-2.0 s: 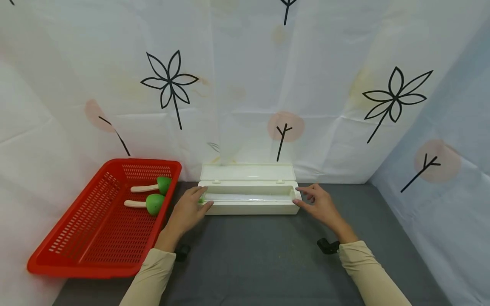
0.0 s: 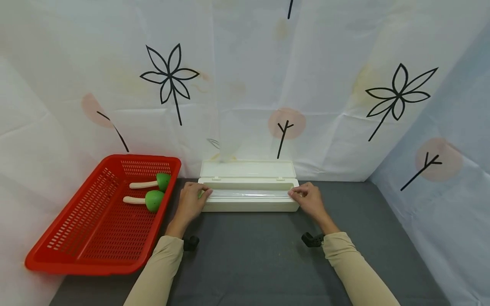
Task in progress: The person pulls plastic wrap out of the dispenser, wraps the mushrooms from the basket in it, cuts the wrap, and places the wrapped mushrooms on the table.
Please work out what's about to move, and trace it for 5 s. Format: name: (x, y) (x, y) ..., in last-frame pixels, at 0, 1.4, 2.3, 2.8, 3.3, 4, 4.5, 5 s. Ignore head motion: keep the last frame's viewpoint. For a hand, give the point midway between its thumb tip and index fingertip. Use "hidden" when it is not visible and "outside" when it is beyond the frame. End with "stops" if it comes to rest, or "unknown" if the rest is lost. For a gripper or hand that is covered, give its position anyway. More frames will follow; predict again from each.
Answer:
clear plastic wrap: (250, 196) (249, 193) (250, 188) (250, 183) (250, 178) (250, 172) stops
left hand: (209, 191) (210, 189) (209, 179) (208, 170) (204, 163) (203, 149) (201, 142) (200, 148)
right hand: (289, 194) (285, 191) (289, 184) (292, 174) (294, 167) (299, 154) (301, 147) (306, 152)

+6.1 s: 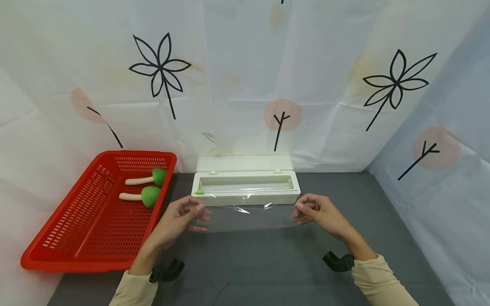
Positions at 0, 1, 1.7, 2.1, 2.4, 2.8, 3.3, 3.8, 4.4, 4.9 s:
clear plastic wrap: (248, 209) (250, 228) (250, 236) (250, 237) (249, 238) stops
left hand: (202, 210) (209, 251) (212, 254) (215, 253) (216, 252) (216, 249) (199, 223) (140, 184) (126, 186) (131, 192)
right hand: (295, 209) (290, 249) (289, 256) (288, 253) (287, 243) (286, 235) (286, 236) unknown

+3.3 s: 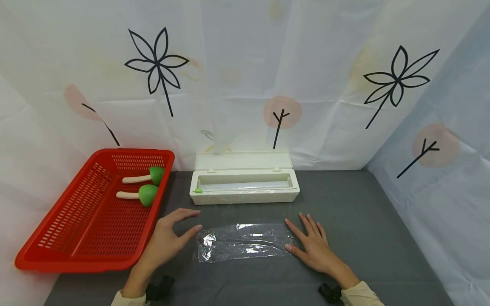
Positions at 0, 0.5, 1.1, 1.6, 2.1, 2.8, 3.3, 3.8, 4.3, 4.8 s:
green-capped toy mushroom: (142, 196) (142, 196) (142, 196) (142, 196) (140, 198) (140, 199) (137, 183) (139, 161) (211, 188) (247, 212)
left hand: (197, 222) (137, 183) (123, 185) (128, 190) (131, 198) (132, 201) (123, 190) (126, 171) (198, 195) (237, 217)

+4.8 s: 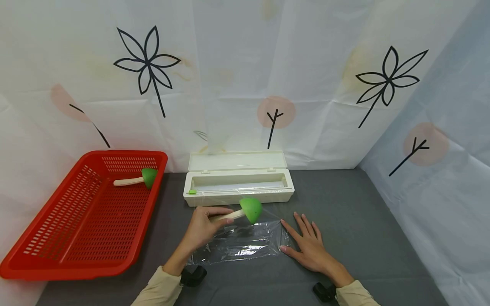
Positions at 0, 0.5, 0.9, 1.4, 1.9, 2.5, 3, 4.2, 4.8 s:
green-capped toy mushroom: (242, 212) (254, 226) (254, 226) (252, 224) (251, 224) (251, 224) (250, 211) stops
clear plastic wrap: (240, 240) (240, 240) (240, 240) (240, 240) (243, 242) (242, 234) (240, 216) (239, 209) (240, 209)
left hand: (231, 219) (243, 230) (245, 229) (234, 225) (204, 252) (198, 250) (196, 217) (199, 200) (200, 198)
right hand: (281, 234) (281, 235) (281, 235) (283, 237) (284, 250) (285, 244) (285, 217) (281, 198) (281, 194)

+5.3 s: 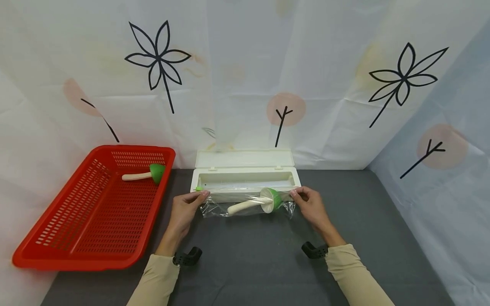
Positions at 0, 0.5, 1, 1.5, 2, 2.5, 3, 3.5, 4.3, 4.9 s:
green-capped toy mushroom: (260, 201) (261, 195) (261, 183) (264, 175) (265, 173) (267, 175) (265, 209) (263, 228) stops
clear plastic wrap: (249, 203) (249, 195) (250, 185) (250, 178) (251, 174) (252, 177) (252, 205) (252, 222) stops
left hand: (206, 194) (204, 186) (204, 174) (203, 165) (202, 161) (200, 165) (206, 194) (216, 214) (236, 224) (238, 234)
right hand: (290, 194) (292, 187) (294, 174) (299, 166) (303, 163) (306, 165) (297, 193) (289, 215) (286, 220) (278, 227)

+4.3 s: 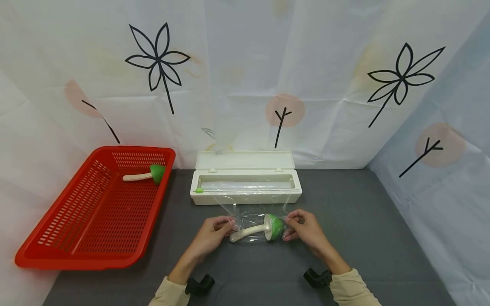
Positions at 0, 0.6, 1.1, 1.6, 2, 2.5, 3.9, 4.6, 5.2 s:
green-capped toy mushroom: (262, 229) (262, 227) (263, 227) (259, 226) (257, 215) (254, 212) stops
clear plastic wrap: (255, 222) (255, 222) (254, 221) (252, 222) (252, 214) (249, 212) stops
left hand: (235, 224) (237, 234) (241, 238) (237, 231) (235, 216) (233, 218) (203, 188) (201, 191) (203, 192)
right hand: (285, 220) (277, 227) (275, 225) (271, 224) (271, 214) (269, 212) (289, 187) (287, 193) (287, 193)

